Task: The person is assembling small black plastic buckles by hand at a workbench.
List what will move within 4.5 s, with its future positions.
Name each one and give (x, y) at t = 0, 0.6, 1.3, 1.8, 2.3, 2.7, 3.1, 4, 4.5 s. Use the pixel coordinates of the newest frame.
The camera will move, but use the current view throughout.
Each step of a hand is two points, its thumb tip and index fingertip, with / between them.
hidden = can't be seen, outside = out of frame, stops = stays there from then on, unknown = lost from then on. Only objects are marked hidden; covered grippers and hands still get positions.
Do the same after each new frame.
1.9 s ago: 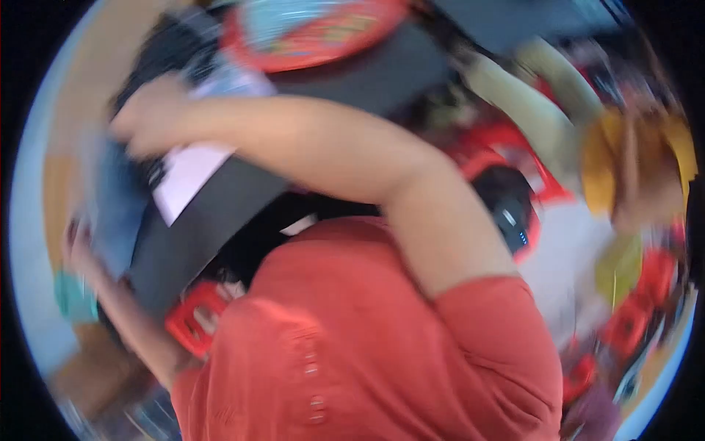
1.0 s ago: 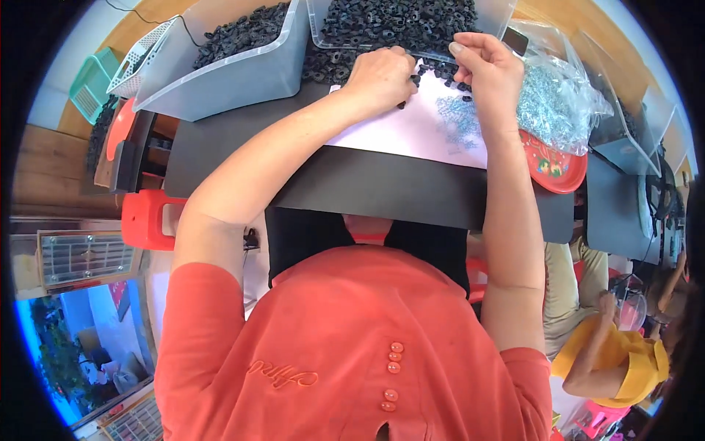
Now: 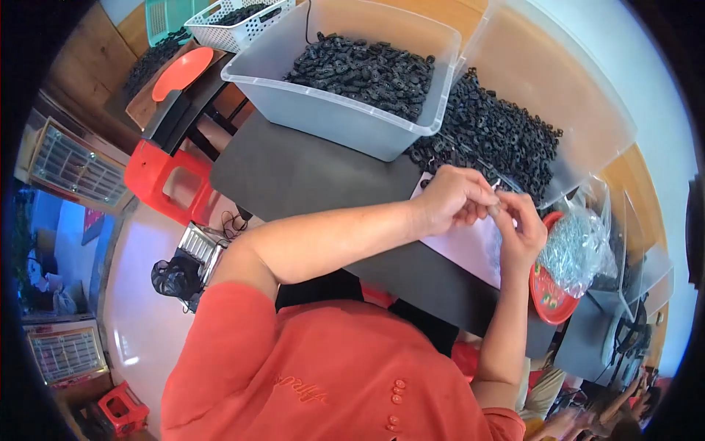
small black plastic buckle: hidden hidden hidden hidden hidden (488, 195) (481, 194) (494, 195) (477, 186)
left hand: (491, 196)/(488, 200) (491, 195)/(487, 210) (479, 201)/(482, 199) (474, 181)/(486, 176) (488, 189)/(490, 178) (491, 187)/(491, 191) (481, 188)/(481, 189) (492, 192)/(491, 193) (476, 182)/(478, 185)
right hand: (495, 207)/(500, 197) (510, 210)/(509, 202) (541, 195)/(539, 187) (522, 170)/(523, 169) (523, 175)/(525, 173) (498, 186)/(497, 182) (490, 191)/(488, 187) (503, 213)/(502, 209) (484, 193)/(489, 186)

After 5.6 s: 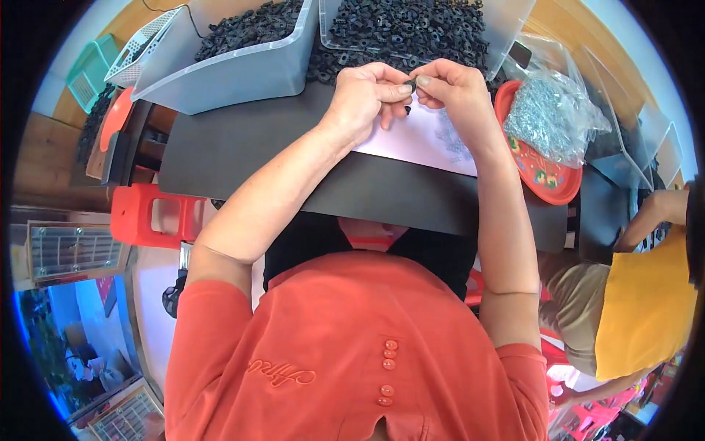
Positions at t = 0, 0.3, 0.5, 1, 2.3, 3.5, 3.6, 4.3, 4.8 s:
left hand: (408, 85)/(409, 85) (406, 88)/(406, 88) (407, 89)/(407, 88) (406, 93)/(405, 93) (411, 80)/(409, 78) (403, 72)/(405, 77) (404, 73)/(406, 79) outside (436, 111)/(448, 102)
right hand: (421, 79)/(416, 83) (418, 82)/(414, 80) (422, 86)/(415, 83) (419, 88)/(413, 86) (421, 75)/(413, 75) (409, 83)/(418, 69) (408, 83)/(418, 70) (480, 43)/(478, 36) (463, 66)/(462, 66)

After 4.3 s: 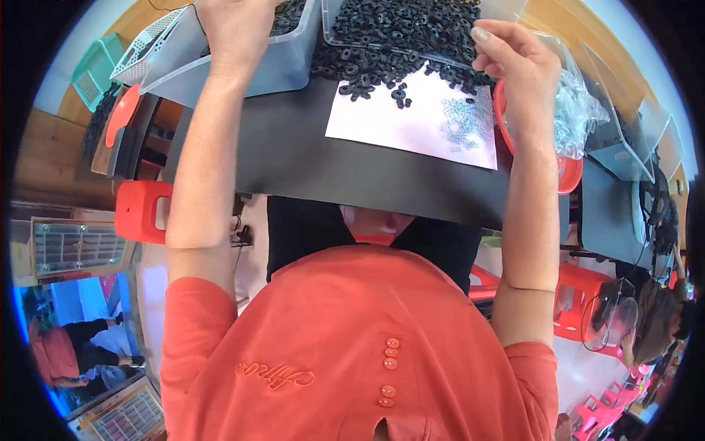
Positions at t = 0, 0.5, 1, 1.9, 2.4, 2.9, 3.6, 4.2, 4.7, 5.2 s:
small black plastic buckle: hidden hidden hidden hidden hidden hidden (401, 85) (423, 75) (425, 80) (406, 61)
left hand: outside (439, 106)/(451, 96) (396, 102)/(396, 92) (386, 107)/(394, 97) (418, 97)/(421, 85) (434, 63)/(431, 71) (399, 93)/(397, 96) (411, 65)/(419, 77) (418, 75)/(424, 78) (397, 62)/(404, 62)
right hand: (480, 37)/(478, 31) (465, 61)/(463, 61) (447, 101)/(445, 93) (442, 88)/(433, 77) (437, 91)/(430, 73) (447, 65)/(439, 61) (430, 83)/(427, 78) (438, 76)/(437, 68) (434, 74)/(433, 68) (415, 101)/(416, 95)

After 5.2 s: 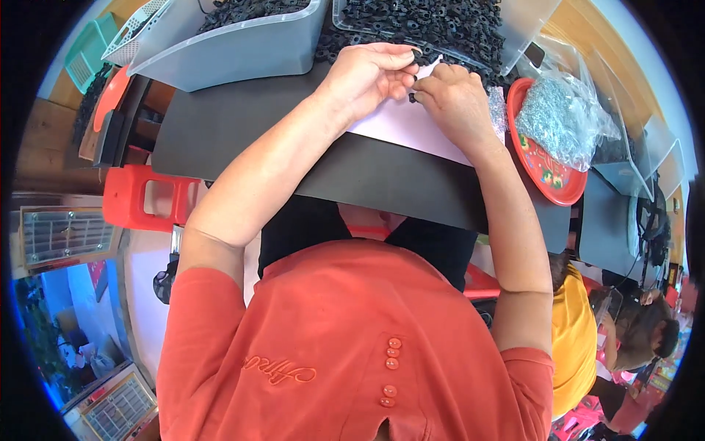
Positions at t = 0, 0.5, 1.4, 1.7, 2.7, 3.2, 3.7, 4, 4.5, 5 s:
small black plastic buckle: (416, 53) (426, 74) (428, 83) (427, 85) (425, 88) (430, 79) hidden hidden hidden hidden
left hand: (407, 54)/(414, 54) (424, 73)/(426, 74) (430, 84)/(427, 87) (428, 87)/(426, 87) (420, 92)/(419, 93) (419, 83)/(422, 79) (373, 51)/(381, 49) (362, 42)/(372, 41) stops
right hand: (421, 95)/(422, 89) (453, 69)/(449, 68) (440, 77)/(436, 77) (440, 81)/(431, 77) (436, 89)/(431, 86) (431, 82)/(433, 83) (394, 80)/(407, 67) (393, 78)/(406, 64) (393, 69)/(408, 64) (386, 73)/(401, 61)

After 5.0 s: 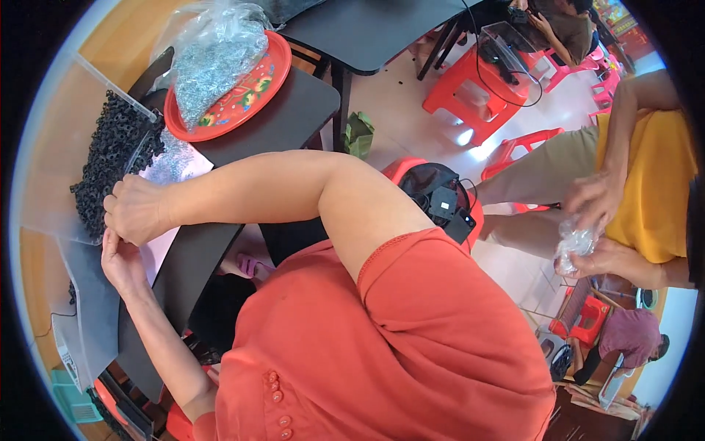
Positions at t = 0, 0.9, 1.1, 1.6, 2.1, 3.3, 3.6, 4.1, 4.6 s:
left hand: (112, 230)/(113, 220) (112, 224)/(119, 216) (116, 223)/(123, 218) (119, 220)/(125, 216) (125, 222)/(126, 221) (117, 222)/(118, 218) (107, 227)/(111, 216) stops
right hand: (126, 237)/(122, 219) (119, 216)/(119, 216) (122, 215)/(122, 214) (128, 217)/(130, 211) (128, 231)/(132, 218) (122, 236)/(127, 214) (165, 221)/(165, 206) (436, 125)/(436, 110) (393, 147)/(391, 134)

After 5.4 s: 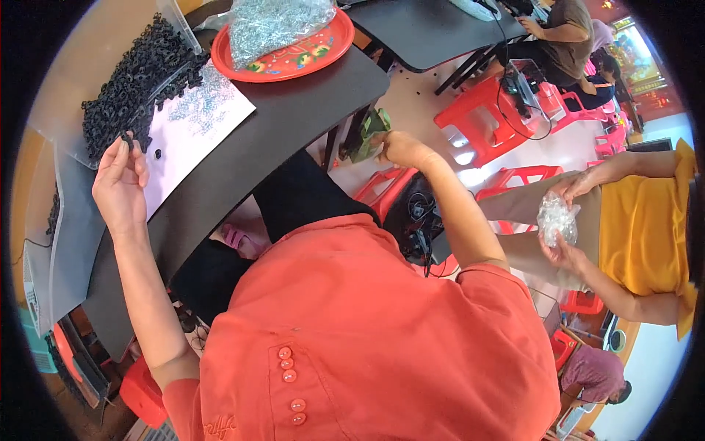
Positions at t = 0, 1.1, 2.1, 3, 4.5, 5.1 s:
small black plastic buckle: (128, 139) (145, 125) hidden hidden hidden hidden
left hand: (123, 140)/(132, 129) (146, 127)/(150, 124) (127, 149)/(132, 144) (117, 132)/(124, 130) (36, 246)/(36, 242) (49, 231)/(46, 229)
right hand: (386, 157)/(378, 137) (149, 125)/(146, 110) (142, 162)/(142, 140) (133, 145)/(139, 123) (122, 155)/(129, 145) (135, 141)/(140, 131)

